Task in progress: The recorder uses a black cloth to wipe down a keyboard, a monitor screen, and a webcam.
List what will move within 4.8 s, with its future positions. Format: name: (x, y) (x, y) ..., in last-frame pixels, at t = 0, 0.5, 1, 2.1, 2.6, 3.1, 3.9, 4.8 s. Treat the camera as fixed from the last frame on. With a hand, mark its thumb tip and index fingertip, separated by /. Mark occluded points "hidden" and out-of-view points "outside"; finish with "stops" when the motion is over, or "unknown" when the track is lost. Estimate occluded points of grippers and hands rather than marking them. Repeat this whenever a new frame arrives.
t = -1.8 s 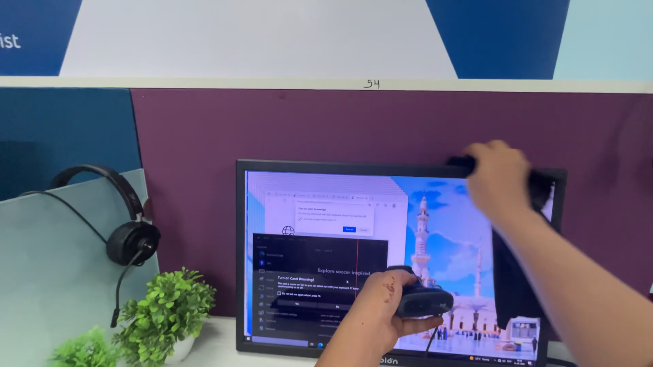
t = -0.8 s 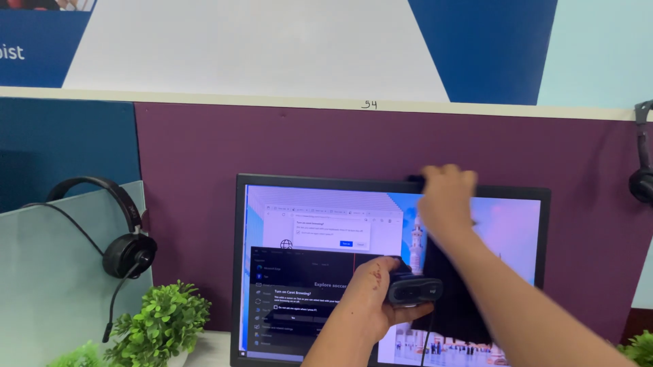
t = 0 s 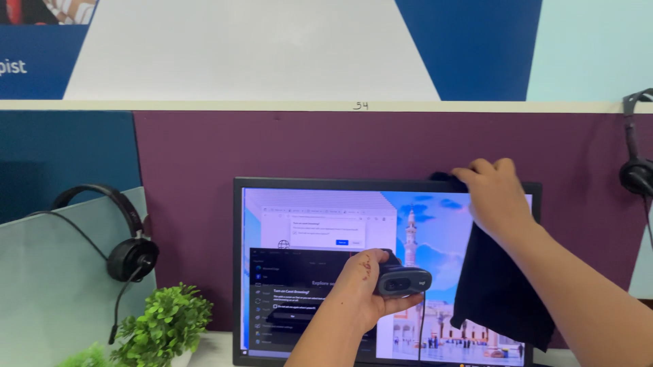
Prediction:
black cloth: (494, 280) (497, 287) (406, 272) (371, 268) (490, 266) (357, 278) (323, 280) (422, 310)
black Logitech webcam: (403, 281) (389, 284) (373, 283) (343, 291) (332, 295) (317, 295) (308, 301) (344, 292)
left hand: (382, 255)/(393, 262) (371, 259)/(381, 266) (354, 257)/(365, 262) (326, 263)/(335, 267) (314, 267)/(324, 273) (298, 268)/(309, 275) (291, 273)/(301, 276) (326, 267)/(339, 273)
right hand: (480, 190)/(456, 171) (493, 182)/(496, 173) (397, 199)/(379, 170) (369, 197)/(347, 170) (454, 195)/(442, 170) (336, 190)/(325, 164) (291, 233)/(256, 218) (408, 246)/(372, 224)

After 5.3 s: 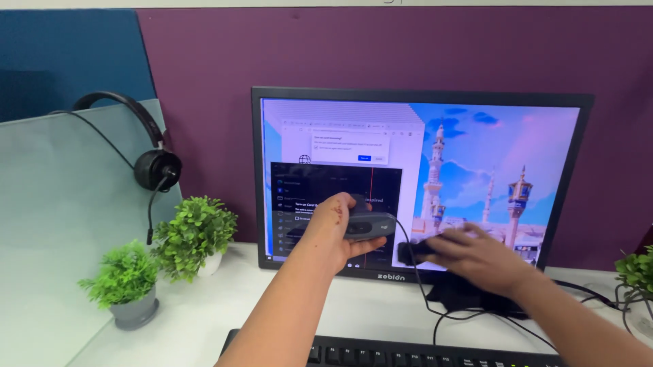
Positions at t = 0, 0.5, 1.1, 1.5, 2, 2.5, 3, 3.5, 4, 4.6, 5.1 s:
black cloth: (464, 291) (532, 213) (517, 285) (557, 218) (519, 283) (578, 258) (555, 232) (560, 227) (568, 221) (573, 201) (552, 195)
black Logitech webcam: (369, 225) (390, 221) (420, 220) (429, 204) (441, 184) (481, 150) (497, 143) (504, 118) (500, 121) (547, 76) (513, 83)
left hand: (352, 201)/(364, 206) (377, 197)/(389, 203) (404, 192)/(412, 199) (413, 178)/(421, 183) (424, 157)/(430, 159) (464, 128)/(468, 130) (473, 115)/(476, 120) (479, 99)/(481, 100) (473, 102)/(477, 108) (459, 123)/(450, 73) (459, 119)/(446, 81)
right hand: (449, 265)/(418, 257) (533, 134)/(506, 115) (519, 254)/(491, 243) (577, 147)/(570, 141) (536, 239)/(536, 224) (564, 185)/(565, 126) (533, 164)/(515, 112) (531, 143)/(527, 91) (519, 135)/(526, 94) (556, 90)/(577, 57) (522, 95)/(535, 69)

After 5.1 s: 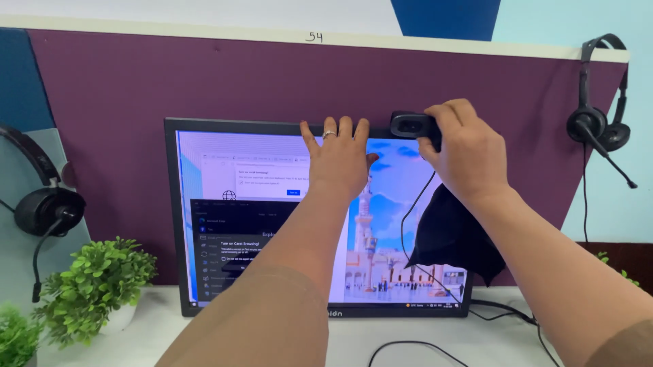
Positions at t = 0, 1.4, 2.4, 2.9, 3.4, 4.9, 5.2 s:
black cloth: (454, 232) (479, 258) (516, 245) (484, 266) (490, 244) (482, 287) (480, 304)
black Logitech webcam: (414, 125) (445, 120) stops
left hand: (374, 157)/(360, 120) (373, 166)/(368, 108) (393, 200)/(379, 144) (395, 214)/(385, 156) (363, 202)/(365, 151) (302, 181)/(306, 121) (324, 201)/(327, 146)
right hand: (422, 137)/(429, 114) (487, 146)/(496, 140) (523, 158)/(560, 128) (492, 196)/(509, 172) (501, 173)/(519, 146) (500, 244)/(499, 222) (502, 286)/(498, 264)

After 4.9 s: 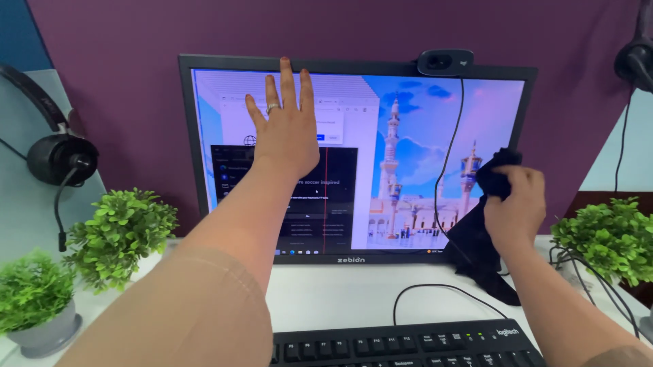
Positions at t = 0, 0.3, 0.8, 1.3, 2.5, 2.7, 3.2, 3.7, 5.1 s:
black cloth: (477, 236) (475, 253) (494, 216) (518, 190) (518, 175) (517, 163) (510, 183) (527, 156) (522, 173)
left hand: (297, 134)/(299, 68) (321, 154)/(322, 95) (388, 166)/(414, 120) (389, 167)/(413, 116) (389, 166)/(411, 123) (390, 163)/(410, 123) (386, 166)/(411, 120) (388, 166)/(411, 121) (391, 140)/(397, 56)
right hand: (498, 195)/(498, 173) (497, 236)/(495, 215) (511, 169)/(504, 143) (541, 108)/(554, 89) (526, 85)/(546, 55) (520, 61)/(515, 40) (521, 104)/(534, 84) (531, 81)/(516, 51) (519, 89)/(518, 51)

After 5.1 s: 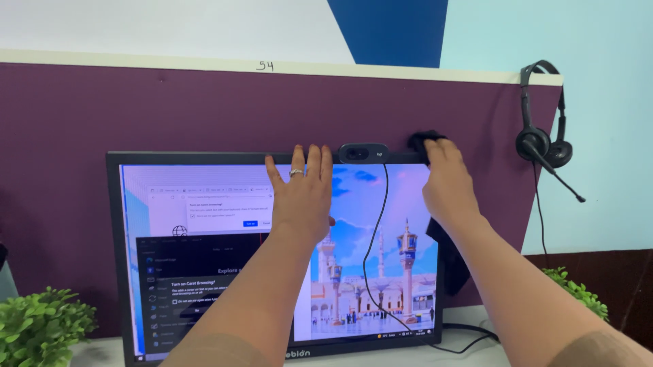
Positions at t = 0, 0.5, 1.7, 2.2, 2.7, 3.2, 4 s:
black cloth: (447, 245) (433, 307) (438, 327) (440, 262) (431, 344) (429, 270) (475, 270)
left hand: (325, 220)/(322, 147) (314, 195)/(318, 143) (323, 261)/(339, 202) (319, 259)/(336, 207) (320, 259)/(333, 207) (315, 262)/(337, 209) (305, 277)/(333, 223)
right hand: (432, 170)/(425, 141) (433, 239)/(440, 237) (441, 263)/(445, 260) (436, 181)/(425, 173) (430, 300)/(438, 282) (424, 212)/(441, 193) (499, 224)/(521, 209)

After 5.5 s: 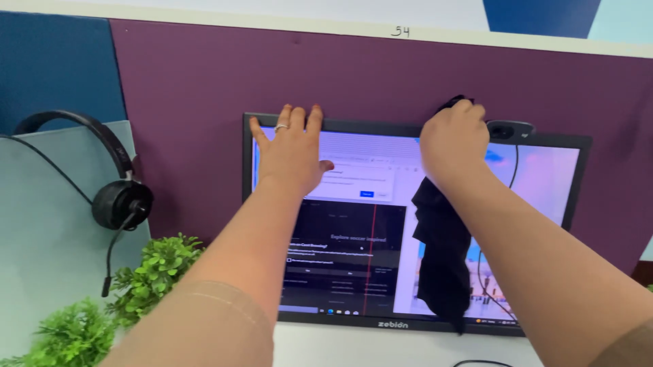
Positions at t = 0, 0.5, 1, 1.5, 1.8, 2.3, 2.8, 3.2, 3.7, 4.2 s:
black cloth: (442, 234) (396, 226) (418, 218) (379, 232) (400, 224) (357, 229) (419, 224) (344, 213) (395, 227) (379, 176)
left hand: (330, 168)/(314, 104) (328, 173)/(312, 110) (326, 174)/(314, 104) (327, 177)/(295, 118) (297, 176)/(273, 111) (288, 180)/(278, 112) (286, 179)/(275, 113) (286, 180)/(275, 114) (286, 177)/(274, 113) (250, 128)/(245, 100)
right hand: (441, 139)/(455, 124) (375, 145)/(362, 114) (435, 141)/(434, 137) (372, 142)/(355, 119) (411, 146)/(405, 128) (341, 139)/(333, 121) (428, 134)/(424, 125) (358, 144)/(336, 114) (381, 141)/(377, 126) (328, 139)/(301, 111)

